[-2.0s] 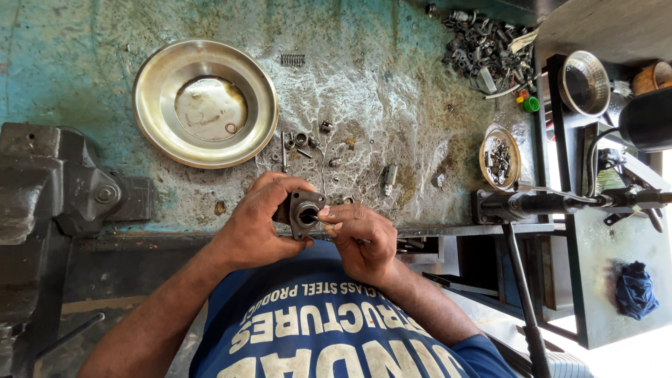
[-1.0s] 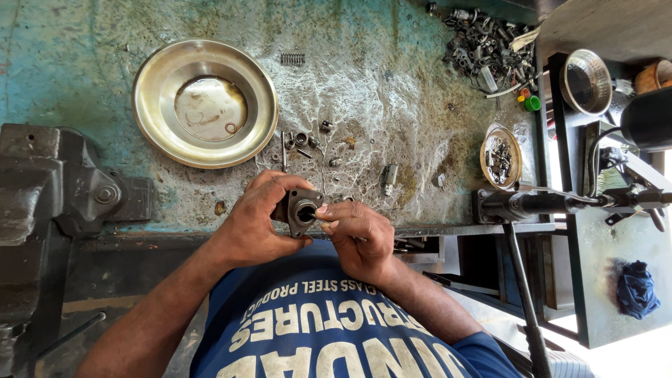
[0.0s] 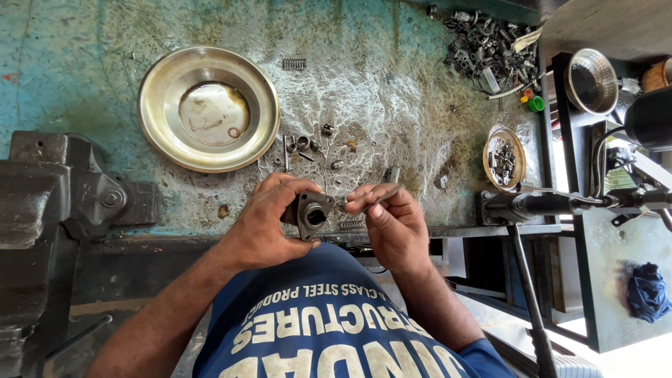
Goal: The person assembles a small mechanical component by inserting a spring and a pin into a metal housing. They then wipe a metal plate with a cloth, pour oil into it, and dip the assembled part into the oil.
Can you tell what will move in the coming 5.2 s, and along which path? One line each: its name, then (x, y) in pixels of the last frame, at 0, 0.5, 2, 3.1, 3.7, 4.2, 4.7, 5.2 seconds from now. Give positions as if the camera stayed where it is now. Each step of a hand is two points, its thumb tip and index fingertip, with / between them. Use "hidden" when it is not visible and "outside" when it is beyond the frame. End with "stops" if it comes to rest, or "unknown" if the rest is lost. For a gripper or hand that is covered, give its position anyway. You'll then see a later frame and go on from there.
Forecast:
flanged metal housing: (312, 215) (312, 217) (310, 213) (299, 218) (303, 221) (299, 217) (282, 202) (279, 209)
thin metal pick: (376, 201) (353, 228) (328, 216) (375, 207) (315, 232) hidden hidden hidden
left hand: (314, 246)/(318, 189) (316, 248)/(319, 191) (314, 246)/(317, 191) (307, 247)/(308, 193) (307, 245)/(309, 199) (304, 239)/(302, 195) (293, 225)/(282, 183) (292, 228)/(277, 188)
right hand: (374, 210)/(372, 202) (335, 227)/(343, 219) (335, 222)/(344, 221) (380, 207)/(385, 203) (321, 236)/(324, 234) (313, 233)/(314, 220) (355, 195)/(349, 202) (338, 165)/(340, 162)

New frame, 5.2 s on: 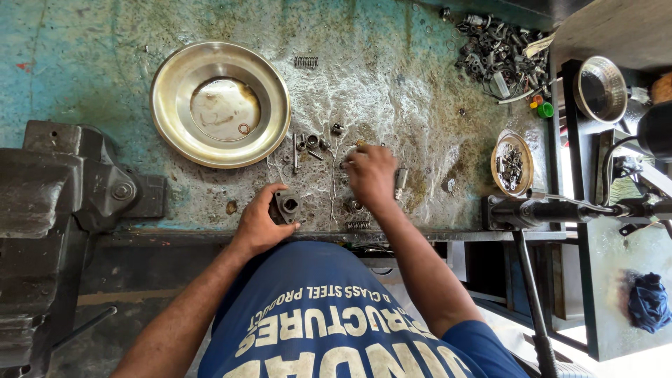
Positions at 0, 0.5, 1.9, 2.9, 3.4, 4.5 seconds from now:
flanged metal housing: (286, 207) (287, 206) (286, 206) (287, 203) (298, 188) (301, 183)
left hand: (298, 226)/(285, 185) (298, 223)/(286, 183) (297, 224)/(288, 185) (303, 222)/(286, 180) (315, 201)/(297, 170) (315, 198)/(299, 165)
right hand: (346, 164)/(348, 162) (322, 161)/(325, 165) (294, 209)/(300, 208) (296, 202)/(299, 198) (319, 190)/(308, 185) (324, 182)/(314, 177)

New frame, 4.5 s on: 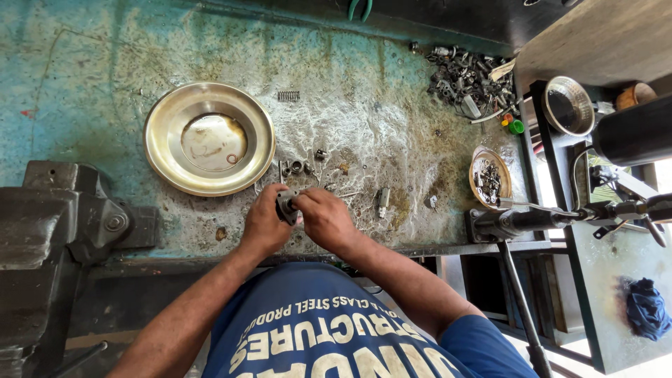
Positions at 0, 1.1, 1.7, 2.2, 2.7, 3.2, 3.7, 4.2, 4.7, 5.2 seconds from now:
flanged metal housing: (287, 206) (281, 205) (289, 216) (282, 221) (282, 206) (281, 207) (276, 212) (250, 228) stops
left hand: (301, 220)/(283, 189) (294, 216)/(278, 185) (293, 227)/(290, 202) (287, 232)/(285, 206) (276, 219)/(277, 186) (271, 219)/(276, 190) (268, 223)/(271, 194) (269, 236)/(247, 210) (262, 233)/(233, 214) (263, 232)/(235, 213)
right hand: (307, 203)/(297, 199) (295, 205)/(293, 196) (290, 222)/(280, 196) (285, 227)/(279, 203) (308, 206)/(299, 200) (304, 205)/(296, 204) (296, 209)/(291, 212) (278, 77)/(276, 75) outside outside

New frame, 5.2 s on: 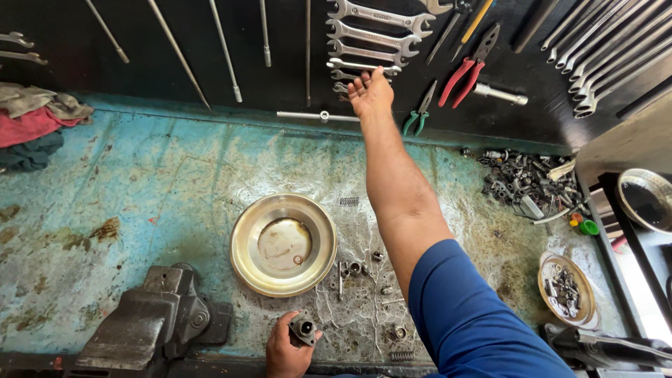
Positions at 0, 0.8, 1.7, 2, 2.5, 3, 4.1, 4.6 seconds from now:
flanged metal housing: (303, 330) (305, 328) (334, 310) (338, 311) (355, 329) (357, 345) (341, 324) (345, 329)
open-ended steel wrench: (363, 67) (344, 202) (347, 315) (365, 301) (400, 303) stops
left hand: (320, 332)/(295, 311) (324, 332)/(298, 309) (355, 317)/(335, 287) (357, 322)/(335, 292) (366, 343)/(356, 311) (358, 356)/(360, 327) (343, 342)/(336, 299) (340, 353)/(341, 298)
right hand: (384, 49)/(369, 53) (334, 202)/(326, 196) (366, 323)/(369, 333) (377, 311)/(376, 321) (366, 328)/(362, 298) (363, 345)/(360, 327) (357, 334)/(354, 315) (359, 344)/(351, 316)

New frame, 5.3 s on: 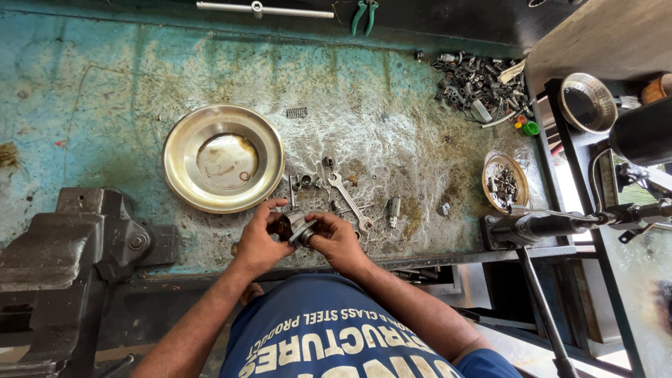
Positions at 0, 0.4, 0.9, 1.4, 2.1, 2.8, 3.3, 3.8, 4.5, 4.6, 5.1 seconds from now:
flanged metal housing: (294, 228) (293, 228) (287, 237) (288, 236) (288, 238) (293, 244) (307, 213) (309, 214) (239, 238) (229, 242) (215, 263)
large round steel plate: (224, 159) (224, 159) (224, 159) (224, 159) (224, 159) (224, 159) (224, 159) (224, 159) (224, 159) (225, 158) (239, 173)
left hand: (297, 245)/(285, 202) (300, 244)/(288, 206) (291, 255)/(282, 215) (295, 255)/(285, 215) (297, 257)/(281, 218) (304, 259)/(289, 230) (325, 241)/(295, 201) (321, 236)/(304, 186) (252, 249)/(228, 224) (242, 251)/(216, 228) (232, 271)/(199, 250)
right hand: (310, 238)/(306, 220) (305, 236)/(305, 221) (305, 248)/(300, 226) (303, 248)/(300, 227) (303, 247)/(301, 230) (300, 241)/(299, 226) (314, 206)/(308, 192) (343, 217)/(348, 210) (293, 198)/(288, 185) (264, 194)/(256, 177) (256, 218)/(256, 208)

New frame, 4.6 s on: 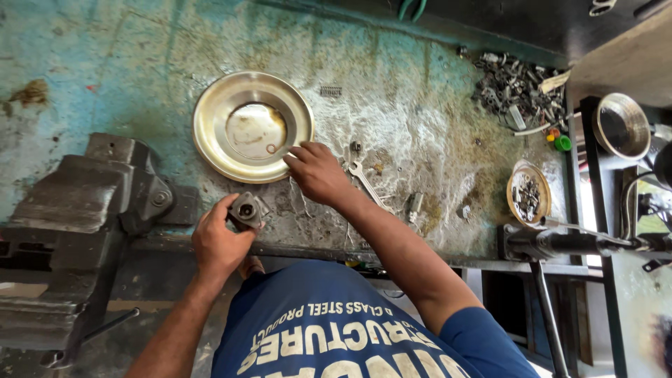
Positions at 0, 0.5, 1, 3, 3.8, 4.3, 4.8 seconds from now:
flanged metal housing: (247, 212) (229, 231) (216, 223) (205, 102) stops
large round steel plate: (253, 127) (263, 145) (267, 171) hidden (245, 119) (245, 119) (273, 168)
red cloth: hidden hidden hidden outside outside (221, 79) (274, 174)
left hand: (259, 223)/(236, 197) (246, 242)/(217, 216) (233, 232)/(202, 208) outside outside (195, 124)/(192, 117) (228, 156)/(220, 147)
right hand: (287, 170)/(282, 151) (276, 193)/(276, 183) (319, 224)/(306, 216) unknown

